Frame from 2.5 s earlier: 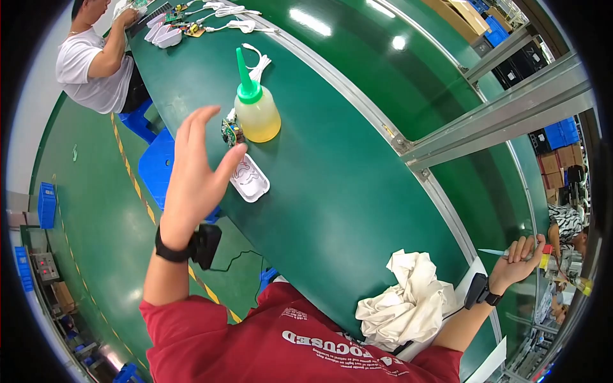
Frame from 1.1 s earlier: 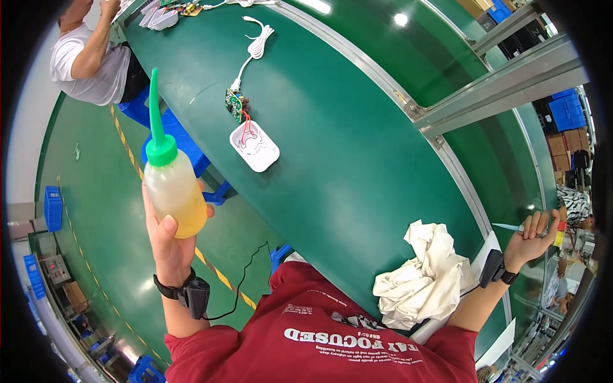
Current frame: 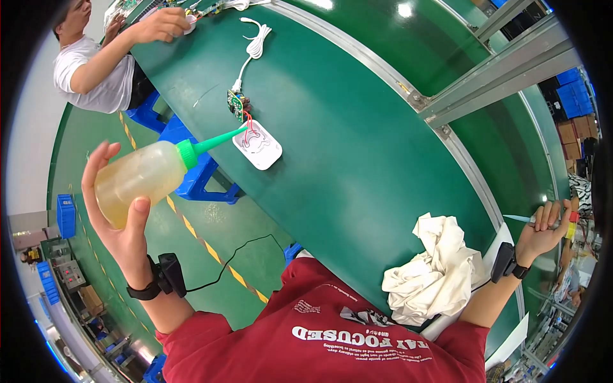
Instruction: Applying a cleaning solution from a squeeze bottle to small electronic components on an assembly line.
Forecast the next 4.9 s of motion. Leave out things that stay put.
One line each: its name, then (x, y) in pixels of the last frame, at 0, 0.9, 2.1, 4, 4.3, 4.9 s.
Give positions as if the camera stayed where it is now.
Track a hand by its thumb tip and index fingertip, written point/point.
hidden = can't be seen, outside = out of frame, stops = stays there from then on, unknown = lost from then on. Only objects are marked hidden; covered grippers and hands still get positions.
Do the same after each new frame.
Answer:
squeeze bottle with green nozzle: (144, 178) (174, 161) hidden (183, 172) (186, 174) (165, 169)
left hand: (141, 193)/(103, 145) (179, 176)/(149, 131) unknown

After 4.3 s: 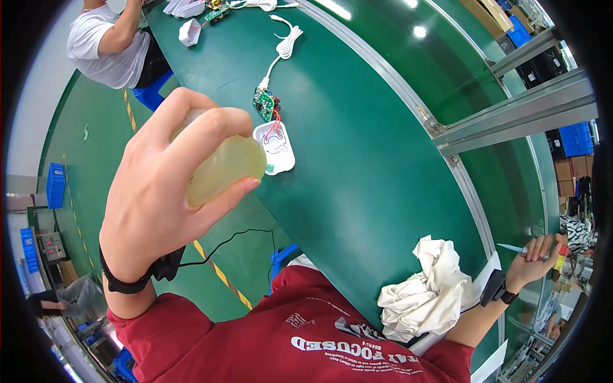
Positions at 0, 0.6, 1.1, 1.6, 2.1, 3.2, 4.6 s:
squeeze bottle with green nozzle: (225, 166) (185, 156) (167, 123) (197, 59) (213, 83) (220, 81) (220, 81)
glue dispenser with blue tip: (549, 254) (550, 258) (548, 257) (549, 258) (550, 256) (553, 267) (546, 284)
circuit board with white casing and cable: (266, 105) (266, 105) (266, 105) (266, 105) (266, 105) (412, 215) (473, 270)
left hand: (233, 181)/(234, 131) (191, 174)/(160, 128) (143, 152)/(170, 114) (193, 76)/(195, 64) (232, 92)/(210, 78) (392, 208)/(402, 188) (453, 277)/(463, 260)
right hand: (559, 243)/(555, 235) (558, 244)/(554, 234) (557, 243)/(554, 234) (558, 243)/(554, 233) (559, 243)/(555, 233) (560, 250)/(556, 237) (547, 268)/(537, 264)

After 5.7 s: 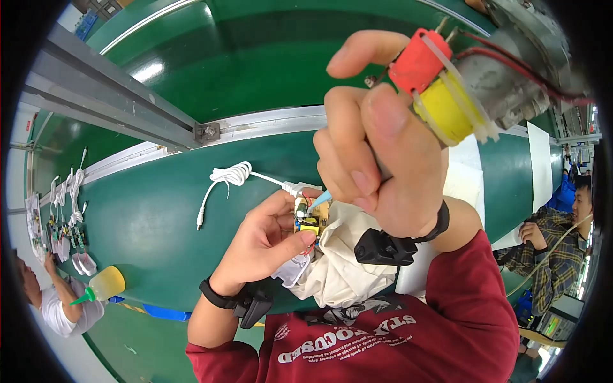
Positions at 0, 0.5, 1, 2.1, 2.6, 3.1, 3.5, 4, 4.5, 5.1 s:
squeeze bottle with green nozzle: (105, 283) (105, 283) (105, 283) (105, 283) (105, 283) (105, 283) (105, 283) (105, 283) (105, 280) (134, 317)
glue dispenser with blue tip: (448, 113) (483, 91) (456, 103) (437, 81) (434, 75) (426, 79) (407, 47) (389, 33) (370, 25) (363, 19)
circuit board with white casing and cable: (308, 218) (290, 88) (258, 38) (244, 62) stops
circuit board with white casing and cable: hidden hidden hidden (75, 241) (58, 225) (34, 202) (150, 243) (154, 246) (148, 246) (148, 246)
left hand: (313, 235)/(317, 192) (293, 100)/(299, 65) (263, 77)/(253, 56) (88, 264)/(86, 264) (47, 250)/(54, 244) (34, 243)/(38, 222) (187, 277)/(167, 255) (204, 289)/(160, 271) (115, 273)/(102, 282) (143, 330)/(123, 310)
right hand: (389, 65)/(339, 57) (442, 40)/(367, 30) (423, 53)/(369, 40) (397, 38)/(365, 45) (395, 34)/(365, 41) (386, 36)/(353, 48) (360, 14)/(328, 29) (351, 0)/(310, 16) (329, 1)/(297, 20) outside/(288, 11)

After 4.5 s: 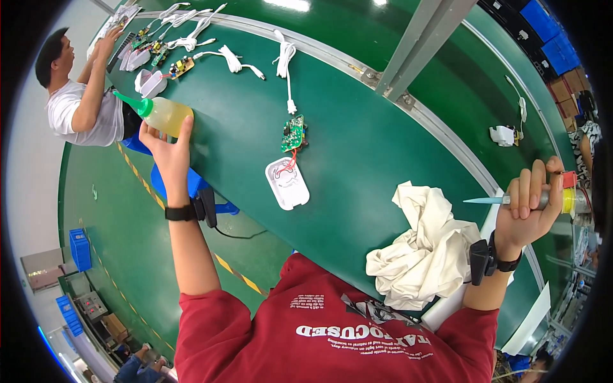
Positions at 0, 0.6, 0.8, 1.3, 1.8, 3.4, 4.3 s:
squeeze bottle with green nozzle: (169, 116) (188, 181) (175, 196) (178, 196) (205, 199) (247, 189) (243, 205)
glue dispenser with blue tip: (559, 200) (560, 196) (559, 192) (561, 185) (561, 177) (555, 174) (555, 179)
left hand: (186, 117)/(156, 115) (188, 201)/(166, 160) (163, 218)/(159, 179) (149, 215)/(145, 180) (208, 227)/(160, 170) (257, 215)/(242, 165) (247, 223)/(244, 178)
right hand: (559, 177)/(550, 167) (561, 173)/(550, 160) (561, 170)/(550, 157) (560, 163)/(550, 149) (561, 155)/(550, 141) (555, 151)/(544, 142) (554, 156)/(545, 146)

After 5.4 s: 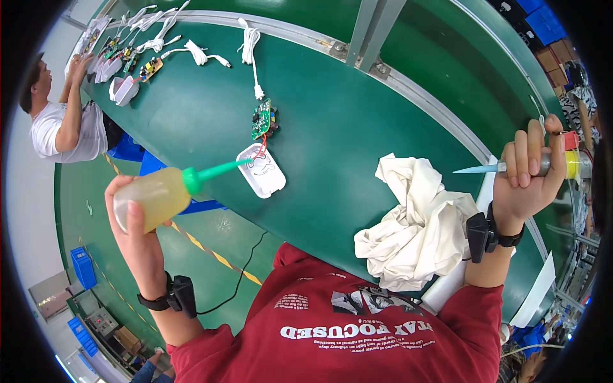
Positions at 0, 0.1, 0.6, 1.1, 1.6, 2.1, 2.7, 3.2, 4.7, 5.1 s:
squeeze bottle with green nozzle: (156, 197) (143, 197) (132, 142) (171, 93) (194, 73) stops
glue dispenser with blue tip: (562, 165) (562, 166) (560, 173) (560, 178) (561, 179) (561, 180) (562, 181) (560, 180) (552, 205) (551, 202)
circuit board with white casing and cable: (263, 122) (263, 122) (263, 122) (263, 122) (263, 122) (308, 126) (317, 152) (304, 140) (437, 203) (440, 205)
left hand: (138, 204)/(127, 179) (126, 202)/(129, 180) (117, 179)/(133, 131) (197, 94)/(176, 78) (211, 120)/(177, 104) (317, 201)/(301, 147) (298, 191)/(289, 158) (318, 148)/(322, 122) (424, 218)/(433, 196) (421, 218)/(429, 199)
right hand: (562, 138)/(548, 120) (562, 140)/(548, 122) (560, 146)/(547, 131) (559, 151)/(547, 133) unknown

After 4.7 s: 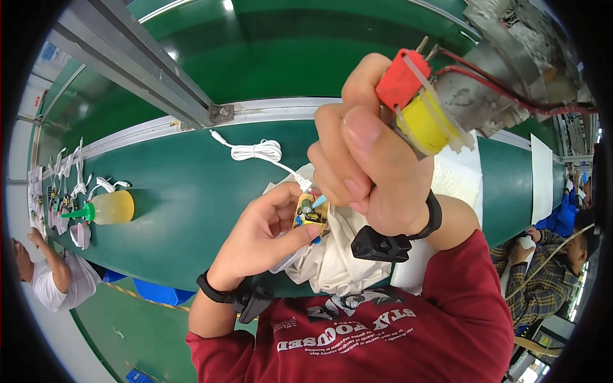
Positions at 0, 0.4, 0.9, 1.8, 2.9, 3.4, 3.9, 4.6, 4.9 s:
squeeze bottle with green nozzle: (111, 208) (111, 208) (111, 208) (111, 208) (111, 208) (111, 208) (101, 215) (148, 293) (157, 296)
glue dispenser with blue tip: (428, 123) (428, 117) (471, 98) (446, 103) (439, 89) (442, 92) (437, 88) (429, 77) (426, 65)
circuit board with white casing and cable: (310, 214) (308, 217) (290, 186) (293, 42) stops
circuit board with white casing and cable: (83, 218) (83, 218) (83, 218) (83, 218) (102, 228) (131, 248) stops
left hand: (318, 231)/(319, 202) (317, 231)/(318, 207) (293, 202)/(296, 158) (251, 186)/(261, 170) (114, 244)/(109, 243) (154, 255)/(133, 255) (109, 216)/(93, 205) (140, 305)/(141, 265) (157, 312)/(149, 271)
right hand: (349, 109)/(361, 115) (354, 98)/(361, 106) (427, 59)/(366, 37) (415, 65)/(371, 56) (410, 57)/(375, 55) (411, 56)/(379, 57) (405, 52)/(372, 54) (397, 40)/(371, 46) (394, 33)/(366, 37)

